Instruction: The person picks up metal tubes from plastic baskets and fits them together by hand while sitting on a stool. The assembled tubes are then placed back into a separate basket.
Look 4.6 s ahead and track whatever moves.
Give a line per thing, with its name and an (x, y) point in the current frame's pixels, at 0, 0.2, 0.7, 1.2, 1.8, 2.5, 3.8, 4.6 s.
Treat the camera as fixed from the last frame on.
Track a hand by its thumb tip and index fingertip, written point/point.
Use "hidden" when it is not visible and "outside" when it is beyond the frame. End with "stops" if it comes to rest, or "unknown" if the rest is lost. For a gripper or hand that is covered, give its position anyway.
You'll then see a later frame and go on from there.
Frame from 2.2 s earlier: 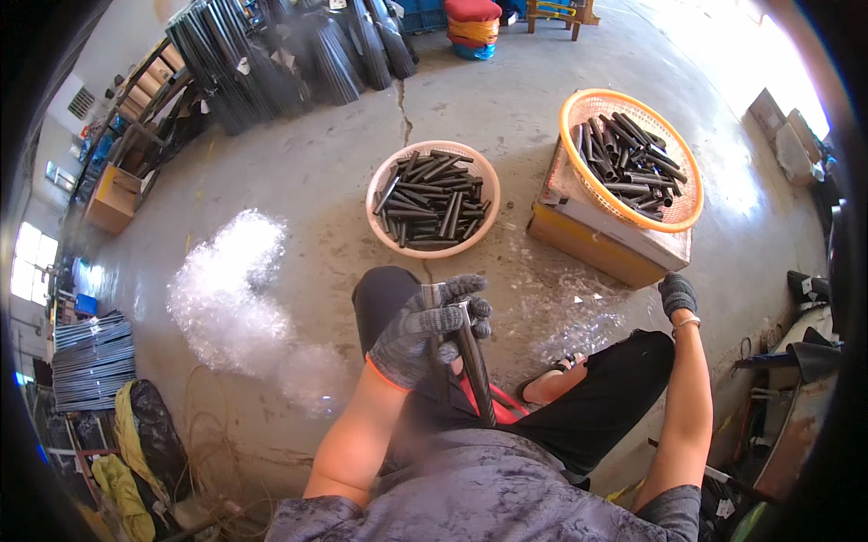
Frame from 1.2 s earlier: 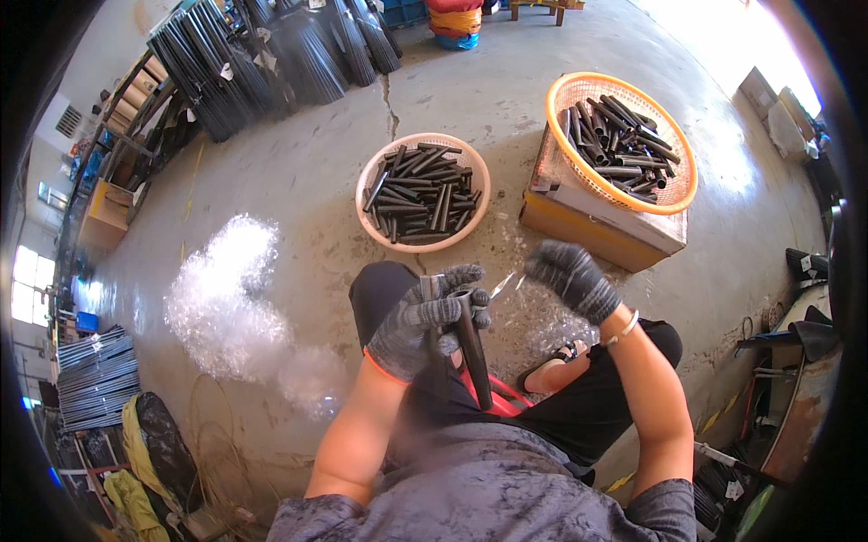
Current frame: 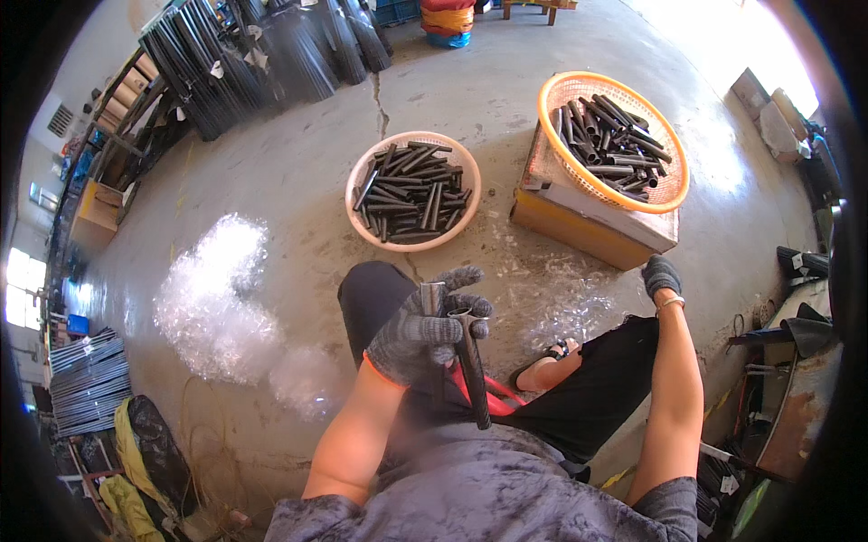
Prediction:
dark metal tube: (472, 370) (508, 359) (472, 395) (485, 346) (492, 224) (590, 236) (571, 264) (476, 233)
dark metal tube: (434, 339) (447, 336) (433, 350) (475, 316) (509, 287) (553, 248) (488, 308) (426, 282)
clear plastic film strip: (555, 260) (561, 254) (576, 240) hidden hidden (708, 356) hidden hidden
left hand: (460, 330)/(475, 276) (475, 321)/(485, 273) (465, 337)/(475, 276) (486, 314)/(496, 293) (490, 234)/(508, 228) (542, 188)/(553, 184) (515, 249)/(513, 238) (409, 215)/(417, 204)
right hand: (639, 264)/(642, 253) (563, 280)/(553, 251) (603, 225)/(609, 222) (666, 231)/(653, 212) unknown

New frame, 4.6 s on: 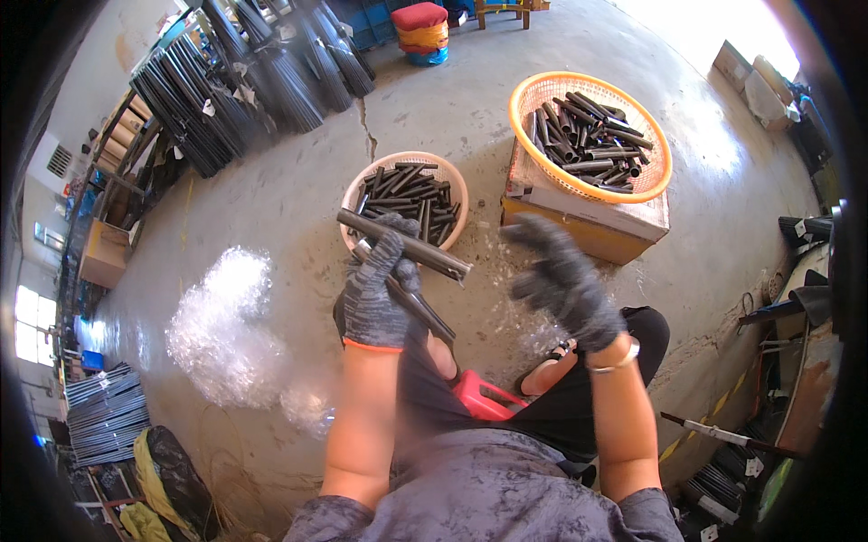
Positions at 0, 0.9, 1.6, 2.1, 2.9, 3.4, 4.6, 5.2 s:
dark metal tube: (404, 244) (389, 250) (474, 318) (453, 215) stops
dark metal tube: (407, 294) (419, 293) (567, 262) (542, 275) (526, 283) (525, 289) (516, 295) (510, 297)
left hand: (385, 234)/(393, 222) (389, 239)/(390, 221) (471, 306)/(473, 310) (444, 258)/(442, 252) (508, 312)/(517, 292) (518, 327)/(516, 284) (511, 334)/(507, 293) (507, 335)/(501, 291)
right hand: (538, 279)/(539, 227) (457, 336)/(454, 316) (579, 305)/(573, 297) (559, 311)/(555, 309) (559, 310)/(550, 305) (532, 302)/(526, 300) (527, 306)/(522, 305) (524, 304)/(521, 304)

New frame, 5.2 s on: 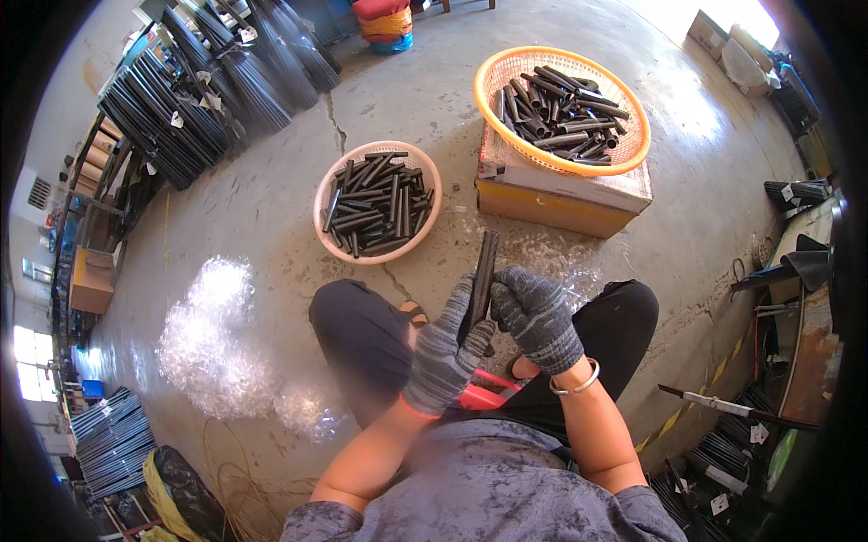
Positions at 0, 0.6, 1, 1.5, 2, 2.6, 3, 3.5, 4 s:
dark metal tube: (481, 286) (480, 288) (477, 289) (475, 292) (463, 312) (395, 295) (444, 306) (422, 348) (462, 334)
clear plastic film strip: hidden hidden hidden hidden hidden hidden hidden (530, 283) (486, 351)
left hand: (483, 325)/(472, 280) (488, 329)/(471, 280) (480, 329)/(474, 289) (483, 334)/(475, 290) (459, 340)/(476, 293) (378, 315)/(403, 278) (441, 344)/(457, 303) (438, 375)/(446, 339) (465, 362)/(475, 328)
right hand: (497, 292)/(494, 292) (493, 301)/(489, 295) (494, 300)/(491, 296) (487, 306)/(486, 298) (500, 303)/(503, 297) (678, 264)/(682, 256) (455, 344)/(438, 307) (612, 241)/(607, 234) (497, 367)/(477, 320)

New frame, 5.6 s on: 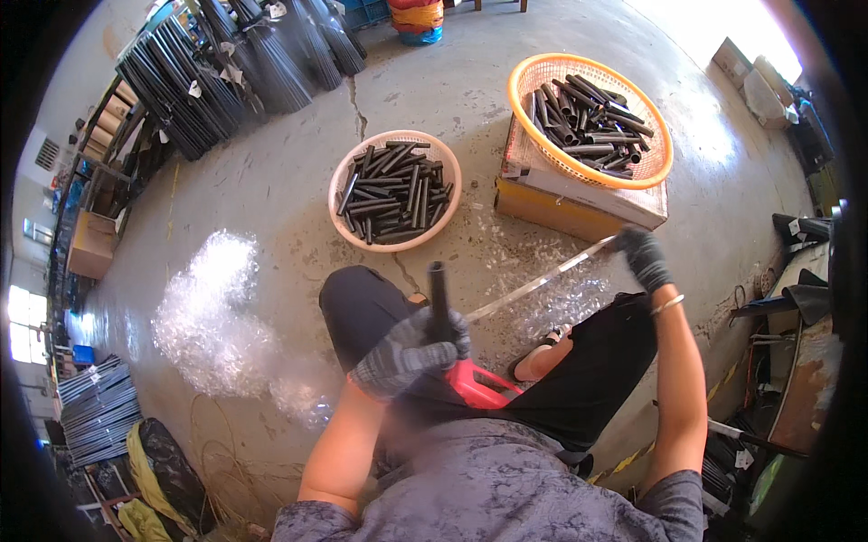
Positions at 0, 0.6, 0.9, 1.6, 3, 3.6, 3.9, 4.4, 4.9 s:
dark metal tube: (441, 314) (403, 307) (432, 303) (430, 285) (290, 290) (320, 286) (342, 280) (376, 295) (340, 273)
clear plastic film strip: (538, 282) (511, 271) hidden hidden (525, 266) (485, 253) (532, 253) (480, 278) (431, 277)
left hand: (455, 355)/(466, 324) (421, 347)/(426, 315) (449, 344)/(455, 317) (450, 332)/(459, 315) (305, 289)/(311, 268) (348, 284)/(356, 265) (368, 281)/(374, 262) (404, 291)/(401, 272) (370, 274)/(371, 260)
right hand: (620, 237)/(614, 239) (595, 232)/(590, 226) (539, 271)/(523, 238) (499, 313)/(483, 263) (616, 240)/(620, 230) (545, 257)/(542, 247) (620, 258)/(623, 230) (516, 273)/(516, 263) (605, 258)/(608, 226)

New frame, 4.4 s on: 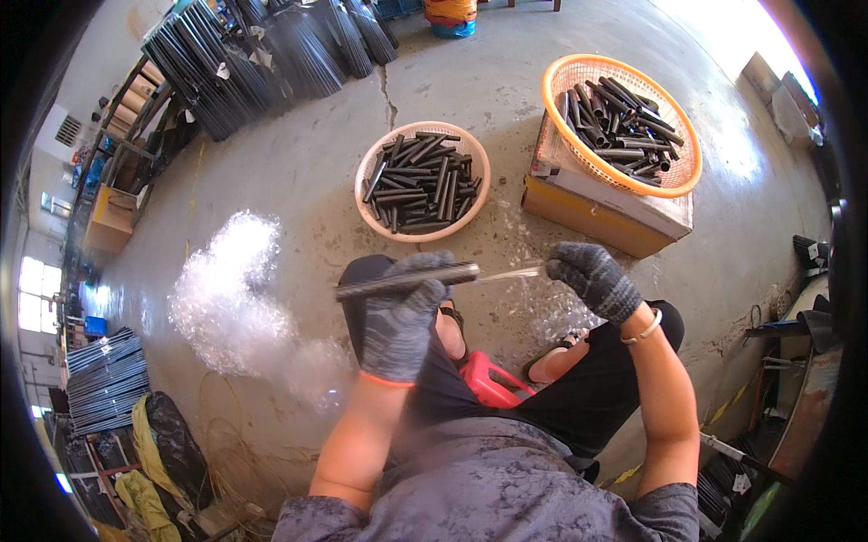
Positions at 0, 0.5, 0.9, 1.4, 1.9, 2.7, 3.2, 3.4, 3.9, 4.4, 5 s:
dark metal tube: (408, 280) (373, 256) (344, 261) (374, 253) (493, 298) (439, 181) hidden hidden hidden hidden hidden
pair of dark metal tubes: hidden hidden hidden hidden hidden hidden hidden hidden hidden (589, 136) (632, 125)
clear plastic film strip: (513, 274) (466, 267) (487, 258) hidden hidden hidden hidden hidden hidden hidden hidden
left hand: (438, 280)/(436, 260) (404, 259)/(407, 245) (365, 259)/(371, 244) (391, 254)/(400, 241) (500, 300)/(500, 304) (471, 222)/(472, 221) (426, 179)/(432, 174) (424, 181)/(429, 179) (449, 172)/(457, 168) stops
right hand: (549, 273)/(550, 263) (636, 267)/(642, 235) (540, 267)/(538, 250) (608, 252)/(607, 225) (544, 303)/(543, 288) (541, 324)/(543, 313) (550, 319)/(550, 306) (590, 279)/(590, 264) (615, 158)/(610, 146) (592, 132)/(592, 132) (648, 146)/(649, 141)

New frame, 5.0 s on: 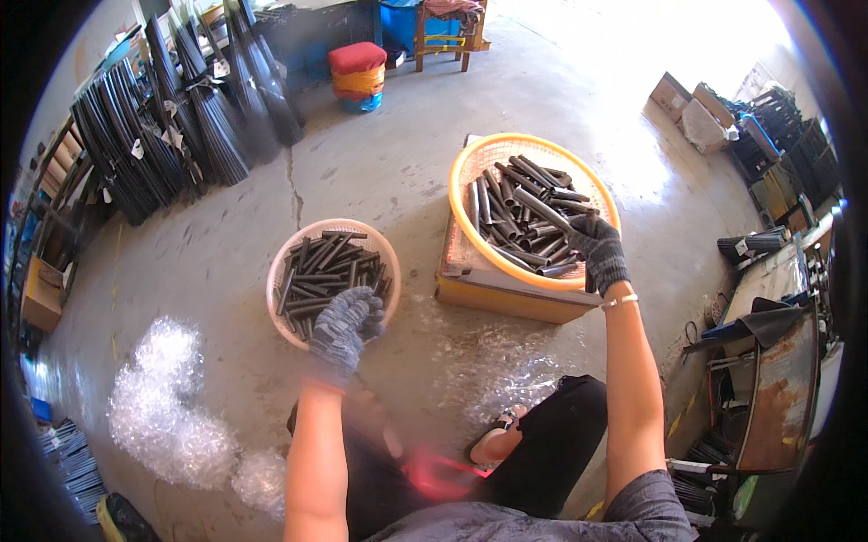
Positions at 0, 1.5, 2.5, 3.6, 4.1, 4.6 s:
pair of dark metal tubes: (548, 214) (456, 452) (439, 480) (422, 500) (432, 433) (285, 403)
left hand: (360, 302)/(367, 295) (467, 455)/(470, 426) (455, 487)/(465, 453) (460, 474)/(469, 433) (414, 459)/(413, 416) (257, 391)/(265, 367)
right hand: (565, 234)/(566, 227) (463, 414)/(458, 393) (489, 371)/(478, 368) (476, 473)/(438, 456) (459, 464)/(455, 448) (530, 394)/(522, 381)

